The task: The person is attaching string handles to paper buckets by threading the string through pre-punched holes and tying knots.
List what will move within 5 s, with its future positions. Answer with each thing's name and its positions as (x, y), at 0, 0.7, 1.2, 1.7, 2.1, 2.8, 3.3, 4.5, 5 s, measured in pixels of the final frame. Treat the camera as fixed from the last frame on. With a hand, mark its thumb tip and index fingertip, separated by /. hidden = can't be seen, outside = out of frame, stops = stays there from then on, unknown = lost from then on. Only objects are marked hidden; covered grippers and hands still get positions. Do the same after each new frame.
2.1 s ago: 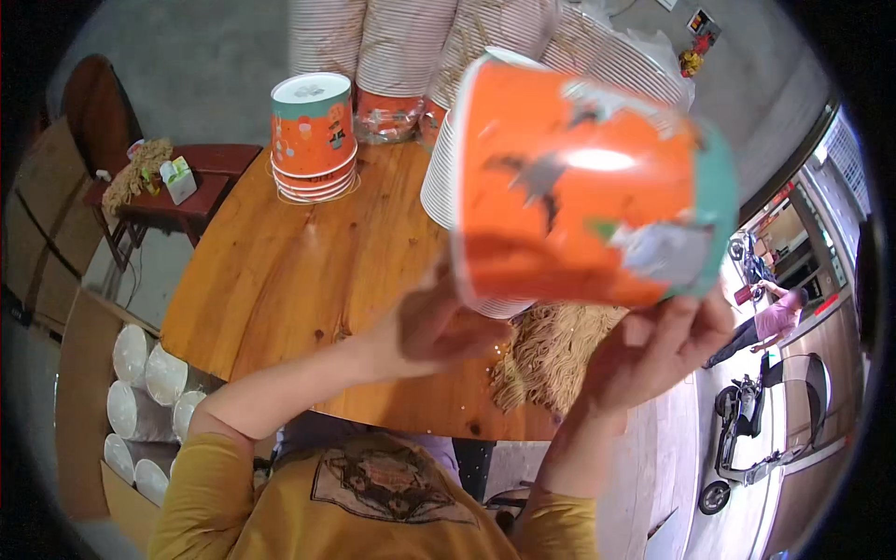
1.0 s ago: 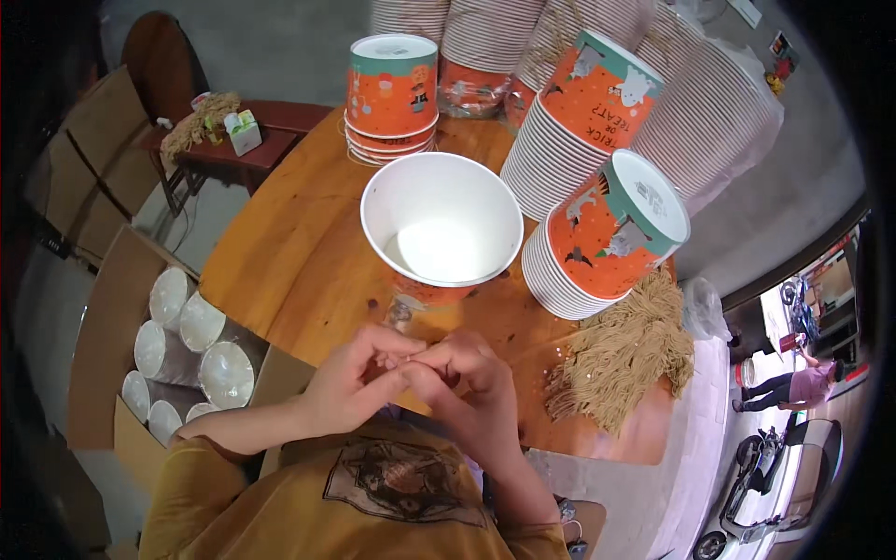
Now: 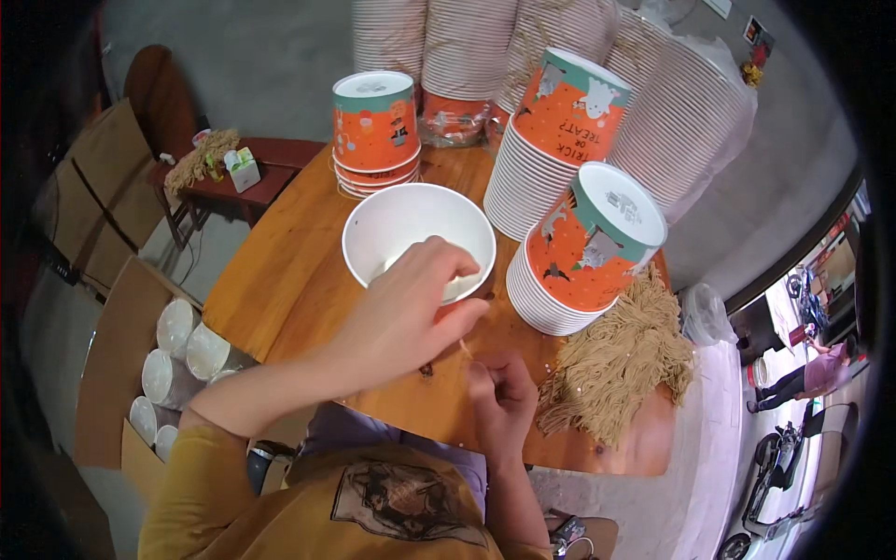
orange Halloween paper bucket: (419, 249) (379, 272) (378, 274) (382, 276) (384, 283) (394, 284) (396, 285) (407, 283) (408, 282)
piece of tan twine: (473, 361) (438, 329) (442, 333) (510, 386) (488, 359) (452, 312) (449, 315) (474, 324) (472, 320)
left hand: (470, 305)/(464, 281) (363, 305)/(384, 281) (375, 326)/(395, 296) (388, 338)/(418, 287) (421, 328)/(424, 330) (443, 306)/(445, 298) (458, 299)/(454, 304) (471, 316)/(467, 325) (462, 319)/(472, 307)
right hand: (469, 368)/(469, 367) (424, 329)/(429, 329) (433, 325)/(434, 337) (422, 335)/(434, 336) (432, 344)/(442, 344) (449, 321)/(453, 324) (461, 326)/(467, 317) (461, 342)/(475, 339) (485, 332)/(482, 329)

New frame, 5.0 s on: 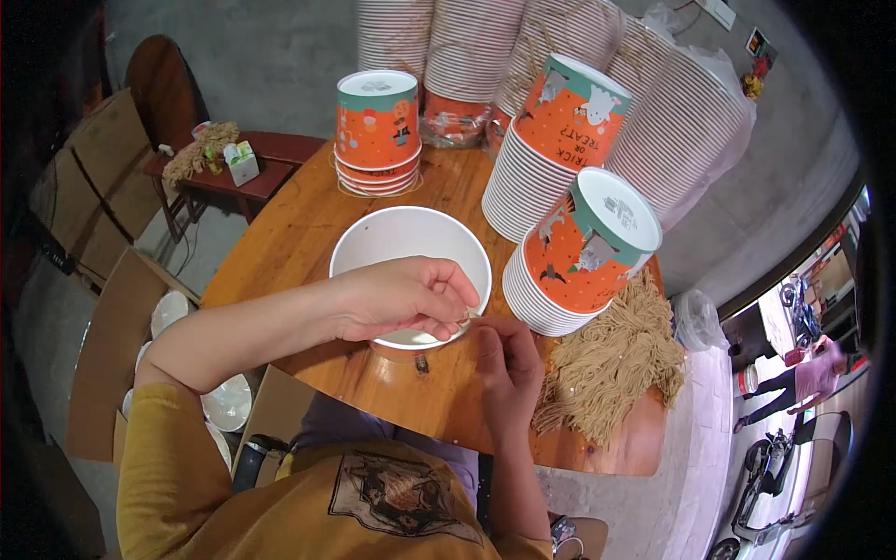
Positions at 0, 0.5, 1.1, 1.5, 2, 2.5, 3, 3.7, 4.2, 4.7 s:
left hand: (462, 317)/(472, 305) (457, 324)/(479, 296) (456, 323)/(452, 315) (459, 318)/(455, 312) (460, 320)/(461, 314) (461, 320)/(463, 312) (466, 316)/(475, 295) (470, 315)/(474, 298) (466, 310)/(463, 308) (465, 308)/(462, 310)

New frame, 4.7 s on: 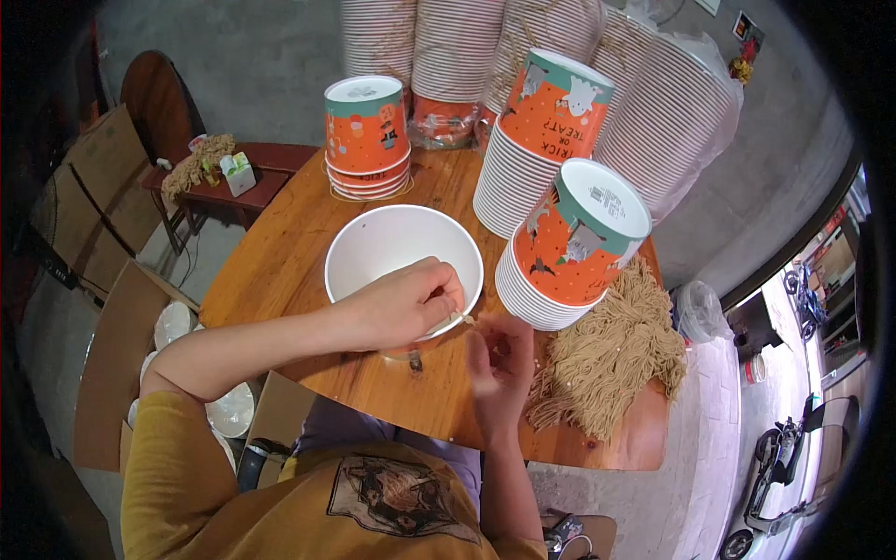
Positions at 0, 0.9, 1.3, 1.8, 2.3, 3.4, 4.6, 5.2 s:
orange Halloween paper bucket: (403, 274) (403, 265) (409, 266) (421, 285) (425, 276) (432, 268) (395, 262) (382, 265)
piece of tan twine: (463, 318) (452, 314) (458, 314) (403, 304) (406, 293) (408, 291) (445, 249) (447, 262)
left hand: (452, 305)/(450, 307) (447, 294)/(442, 292) (421, 342)/(418, 316) (356, 314)/(362, 305) (392, 300)/(381, 295) (372, 320)/(381, 308) (353, 206)/(357, 203) (430, 384)/(439, 332)
right hand: (467, 333)/(480, 322) (450, 336)/(459, 330) (492, 341)/(498, 333) (421, 280)/(426, 279) (419, 268)/(429, 271) (430, 266)/(441, 272) (543, 273)/(525, 264) (519, 291)/(511, 268)

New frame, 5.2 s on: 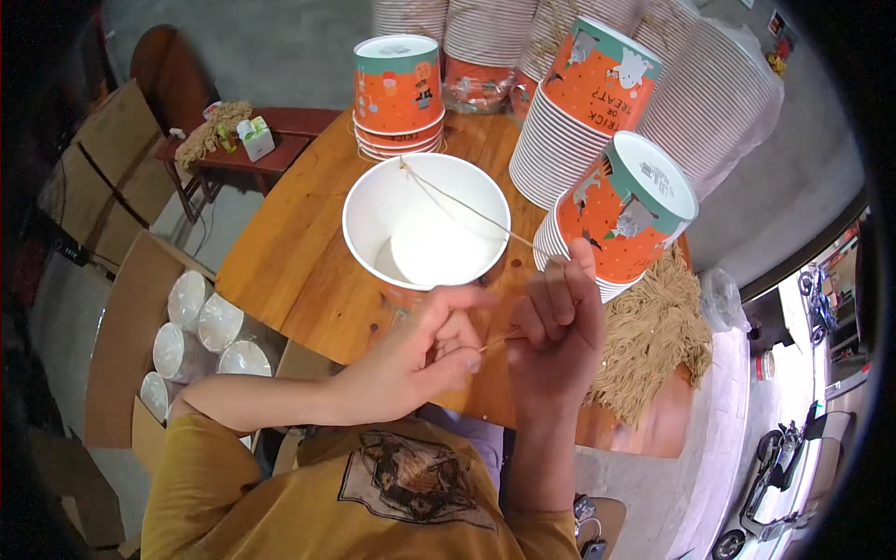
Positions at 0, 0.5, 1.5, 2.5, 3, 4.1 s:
piece of tan twine: (501, 230) (487, 220) (496, 225) (495, 216) (481, 205) (480, 216)
left hand: (476, 362)/(486, 305) (431, 354)/(434, 334) (420, 298)/(432, 275) (449, 261)/(449, 254) (468, 277)/(488, 249) (496, 262)/(492, 270)
right hand: (578, 266)/(571, 240) (523, 312)/(531, 288) (477, 311)/(483, 316) (478, 291)/(490, 283) (476, 264)/(477, 267) (517, 271)/(523, 261)

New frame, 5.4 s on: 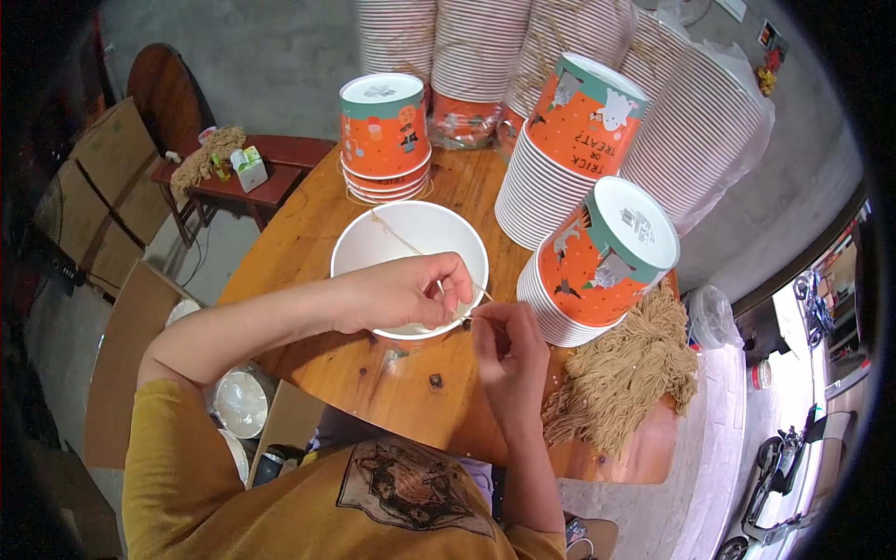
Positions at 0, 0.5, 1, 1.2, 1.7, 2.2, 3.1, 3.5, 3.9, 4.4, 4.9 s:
left hand: (448, 324)/(464, 303) (453, 319)/(473, 293) (450, 315)/(447, 307) (449, 320)/(455, 304) (443, 316)/(445, 309) (441, 314)/(437, 310) (448, 313)/(450, 289) (456, 316)/(454, 290) (459, 316)/(459, 294) (461, 319)/(461, 306) (464, 313)/(463, 303)
right hand: (476, 326)/(484, 313) (465, 324)/(475, 318) (464, 324)/(476, 319) (468, 320)/(481, 318) (457, 325)/(467, 322) (449, 330)/(462, 329) (468, 322)/(475, 319) (473, 328)/(481, 321) (475, 325)/(482, 320) (479, 321)/(476, 323) (481, 327)/(476, 330)

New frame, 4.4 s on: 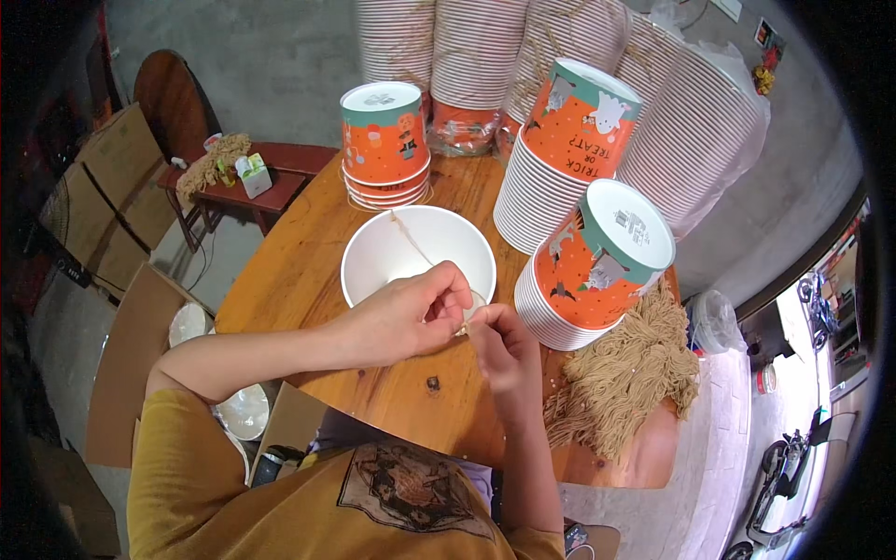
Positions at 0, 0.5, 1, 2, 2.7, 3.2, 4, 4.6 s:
orange Halloween paper bucket: (419, 273) (417, 273) (418, 272) (424, 274) (422, 274) (422, 273) (426, 271) (454, 283)
piece of tan twine: (475, 295) (475, 298) (474, 297) (474, 293) (476, 298) (475, 299) (479, 300) (438, 314)
left hand: (457, 321)/(457, 308) (460, 314)/(459, 305) (456, 315)/(458, 303) (458, 339)/(450, 322) (460, 335)/(448, 325) (457, 329)/(449, 322) (455, 330)/(448, 318) (385, 319)/(403, 312)
right hand: (475, 323)/(472, 325) (478, 329)/(473, 332) (469, 333)/(476, 318) (473, 337)/(477, 329) (465, 342)/(476, 331) (473, 342)/(486, 335) (458, 353)/(472, 339) (463, 310)/(458, 295)

